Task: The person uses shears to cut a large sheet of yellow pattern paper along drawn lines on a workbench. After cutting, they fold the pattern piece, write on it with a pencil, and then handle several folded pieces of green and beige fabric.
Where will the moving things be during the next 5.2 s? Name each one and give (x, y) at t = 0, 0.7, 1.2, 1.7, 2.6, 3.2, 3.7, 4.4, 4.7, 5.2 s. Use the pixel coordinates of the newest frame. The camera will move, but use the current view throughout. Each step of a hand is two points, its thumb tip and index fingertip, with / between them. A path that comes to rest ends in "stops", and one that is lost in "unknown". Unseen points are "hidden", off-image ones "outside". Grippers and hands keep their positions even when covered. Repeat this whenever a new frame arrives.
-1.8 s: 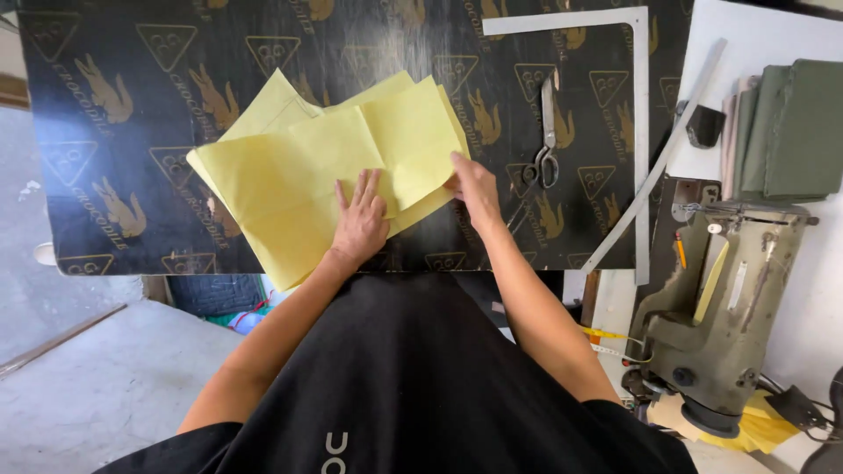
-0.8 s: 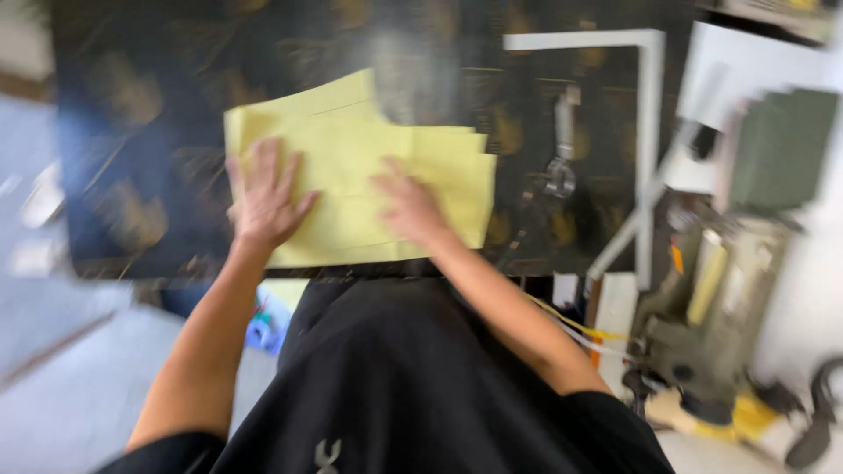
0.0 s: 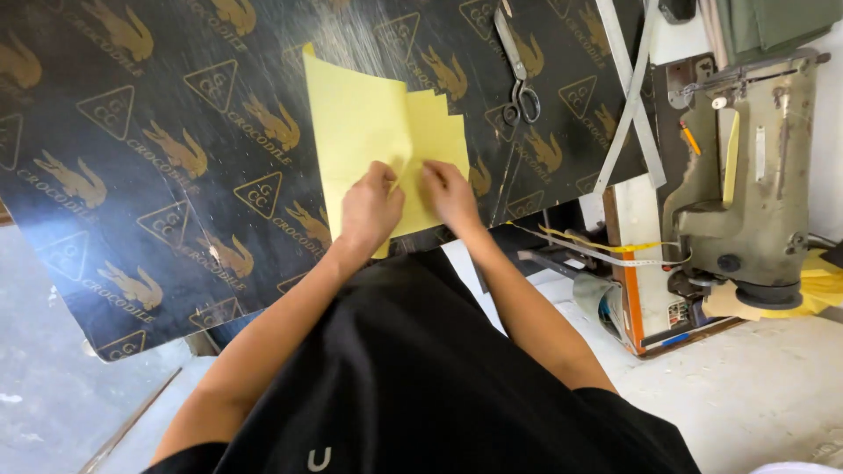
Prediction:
yellow paper pattern piece: (379, 151) (409, 149) (411, 149) (428, 105) (385, 118) (380, 113) (384, 115) (403, 102) (398, 68) (384, 57)
orange pencil: (690, 138) (690, 138) (690, 138) (690, 138) (690, 138) (690, 138) (690, 138) (690, 138) (682, 144) (516, 116)
left hand: (403, 194)/(392, 185) (412, 190)/(407, 157) (396, 177)/(382, 148) (383, 123)/(384, 115) (338, 147)/(320, 161) (382, 172)/(381, 164) (335, 139)/(338, 146) (398, 130)/(364, 100) (390, 104)/(361, 71) (378, 90)/(348, 54)
right hand: (421, 175)/(422, 165) (471, 175)/(472, 171) (436, 157)/(453, 120) (455, 106)/(488, 63) (430, 155)/(447, 172) (396, 156)/(393, 165) (356, 130)/(354, 100) (613, 132)/(619, 112) (683, 160)/(690, 155) (504, 117)/(505, 109)

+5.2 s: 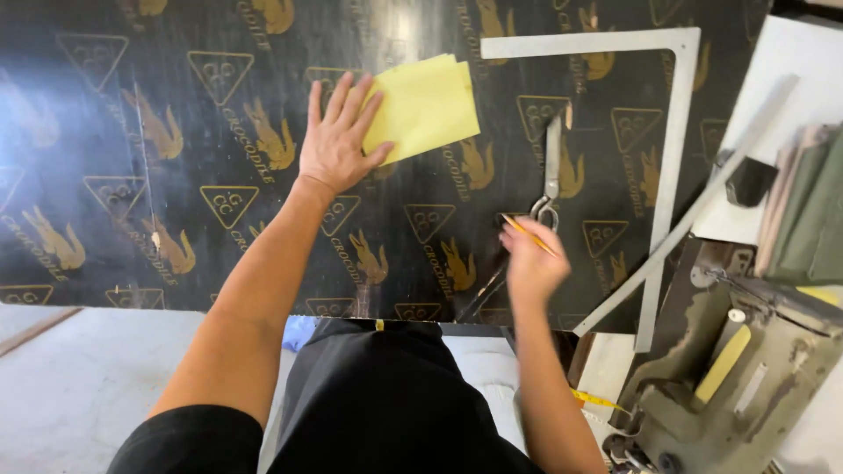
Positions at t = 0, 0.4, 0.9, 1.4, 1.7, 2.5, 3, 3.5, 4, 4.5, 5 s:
yellow paper pattern piece: (419, 108) (410, 104) (410, 100) (410, 98) (410, 97) (409, 99) (409, 98) (410, 101) (411, 99) (418, 103) (431, 135)
orange pencil: (529, 234) (405, 119) (413, 114) (424, 110) (420, 110) (418, 114) (420, 113) (429, 134) (418, 138) (440, 141) (734, 215)
left hand: (396, 141)/(381, 86) (391, 137)/(375, 85) (389, 135)/(374, 83) (389, 135)/(373, 84) (389, 133)/(374, 84) (389, 134)/(374, 84) (389, 134)/(373, 84) (391, 137)/(382, 90) (392, 135)/(383, 88) (390, 141)/(383, 94) (407, 167)/(406, 140)
right hand: (517, 229)/(522, 221) (398, 110)/(388, 112) (404, 105)/(394, 108) (414, 104)/(404, 106) (414, 104)/(402, 102) (408, 102)/(400, 104) (413, 106)/(404, 107) (423, 130)/(416, 123) (410, 131)/(403, 129) (433, 139)/(423, 140) (823, 351)/(825, 334)

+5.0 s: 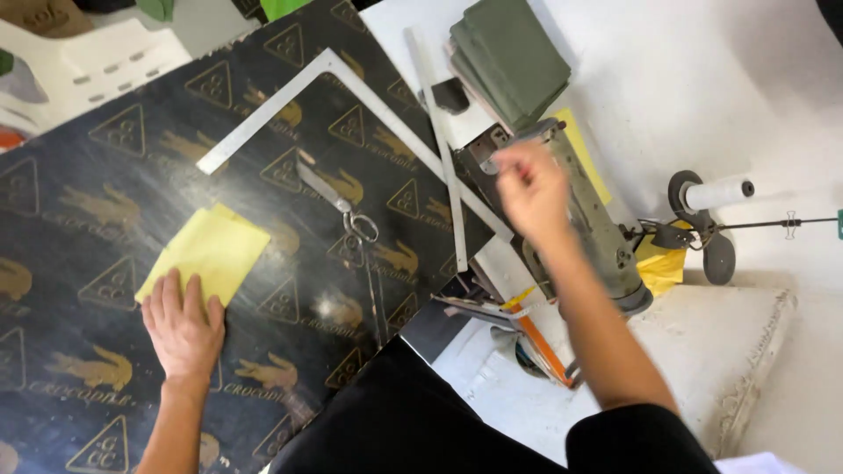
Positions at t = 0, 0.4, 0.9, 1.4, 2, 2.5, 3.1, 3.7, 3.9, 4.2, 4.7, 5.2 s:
yellow paper pattern piece: (207, 259) (229, 276) (248, 285) (243, 281) (244, 284) (239, 288) (236, 294) (207, 336) (201, 355) (201, 355) (204, 360) (187, 350)
orange pencil: (441, 132) (566, 61) (576, 23) (546, 20) (573, 33) (602, 5) outside (382, 152) hidden hidden hidden hidden
folded green fabric with frayed edge: (511, 59) (505, 59) (510, 51) (432, 78) (424, 127) stops
folded green fabric: hidden hidden hidden (590, 2) (526, 51) (485, 84) (461, 92) (461, 92) (461, 92) (461, 92) (459, 97) (465, 58)
folded beige fabric: hidden hidden hidden hidden hidden hidden outside (302, 188) (274, 244) stops
left hand: (211, 294)/(192, 278) (279, 283)/(243, 284) (304, 297)/(279, 294) (300, 291)/(280, 289) (301, 293)/(281, 289) (297, 293)/(277, 291) (288, 309)/(267, 301) (255, 363)/(234, 348) (241, 381)/(224, 367) (242, 383)/(223, 367) (251, 382)/(230, 369) (246, 377)/(214, 370)
right hand: (507, 167)/(494, 160) (554, 64)/(562, 57) (558, 40)/(563, 42) (529, 32)/(532, 35) (556, 39)/(567, 44) (540, 69)/(531, 69) outside (358, 160)/(374, 160) (392, 155)/(394, 146) (421, 158)/(441, 131) (452, 95)/(474, 71) (493, 63)/(492, 65)

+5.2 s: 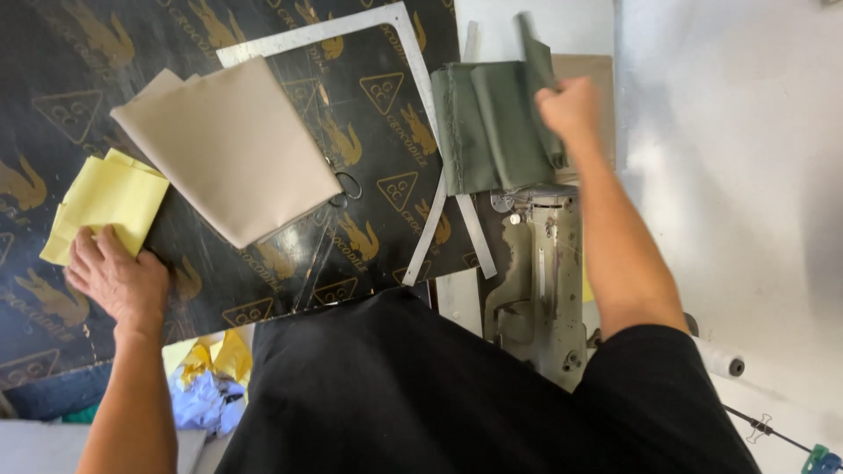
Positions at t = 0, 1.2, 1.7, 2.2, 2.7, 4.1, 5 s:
yellow paper pattern piece: (105, 208) (72, 225) (72, 225) (72, 225) (72, 225) hidden hidden
orange pencil: hidden (203, 195) (283, 138) hidden hidden hidden hidden
folded green fabric: (540, 92) (245, 150) (275, 159) (426, 208) (380, 154) (87, 199) (258, 115)
folded beige fabric: (229, 149) (229, 149) (229, 149) (222, 157) (180, 173) (16, 271) (191, 178)
left hand: (141, 264)/(113, 239) (179, 194)/(161, 186) (226, 182)/(212, 164) (306, 132)/(283, 152) (177, 203)/(175, 218) (8, 302)/(17, 317) (178, 187)/(163, 185)
right hand: (546, 101)/(545, 104) (188, 209)/(191, 176) (246, 162)/(278, 128) (404, 189)/(429, 177) (367, 168)/(382, 125) unknown

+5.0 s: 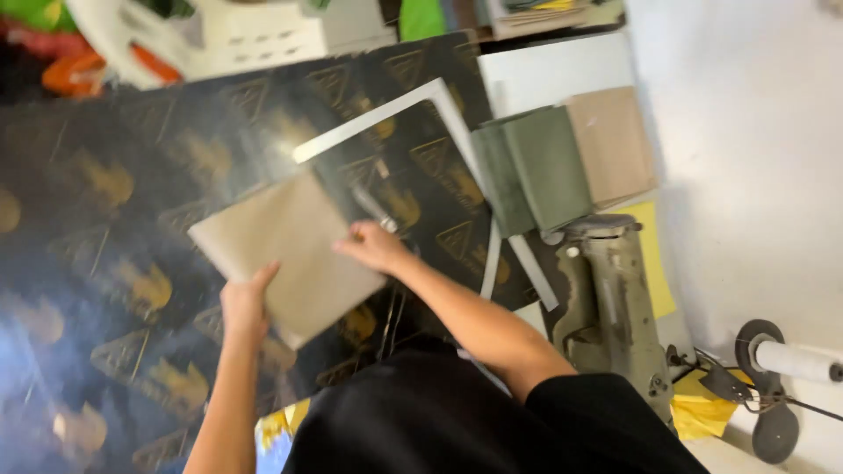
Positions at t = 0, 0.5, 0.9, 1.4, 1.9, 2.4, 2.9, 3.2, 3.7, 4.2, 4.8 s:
orange pencil: hidden hidden hidden (513, 275) (547, 241) (583, 206) (621, 169) (726, 136) (611, 204) (530, 251) hidden
folded green fabric with frayed edge: (498, 178) (498, 178) (498, 178) (498, 178) (498, 178) (499, 168) (521, 140) (608, 127) (582, 148) stops
folded green fabric: (548, 169) (548, 169) (548, 169) (548, 169) (548, 169) (547, 168) (569, 152) (664, 135) (650, 148) stops
folded beige fabric: (290, 253) (521, 25) outside hidden hidden hidden hidden hidden hidden hidden hidden
metal L-square ruler: (443, 103) (443, 103) (443, 103) (443, 103) (443, 103) (443, 103) (443, 103) (443, 103) (440, 105) (455, 112) (599, 142)
long curved metal ruler: (493, 257) (493, 257) (493, 257) (493, 257) (493, 257) (493, 257) (493, 257) (493, 257) (493, 257) (508, 166) (618, 158)
left hand: (281, 263)/(267, 263) (504, 65)/(467, 41) outside/(528, 6) (399, 142)/(391, 128) (385, 176)/(379, 156) (527, 176)/(485, 181) (593, 149)/(565, 138) (694, 108)/(673, 100) (477, 164)/(457, 158) (516, 185)/(480, 184) (610, 162)/(617, 163)
right hand: (339, 246)/(352, 241) (577, 228)/(559, 212) (567, 269)/(554, 262) (499, 275)/(509, 266) (490, 268)/(527, 254) (513, 271)/(527, 257) (609, 168)/(603, 166) (696, 131)/(713, 110) (509, 245)/(539, 222) (517, 257)/(530, 249) (550, 256)/(567, 246)

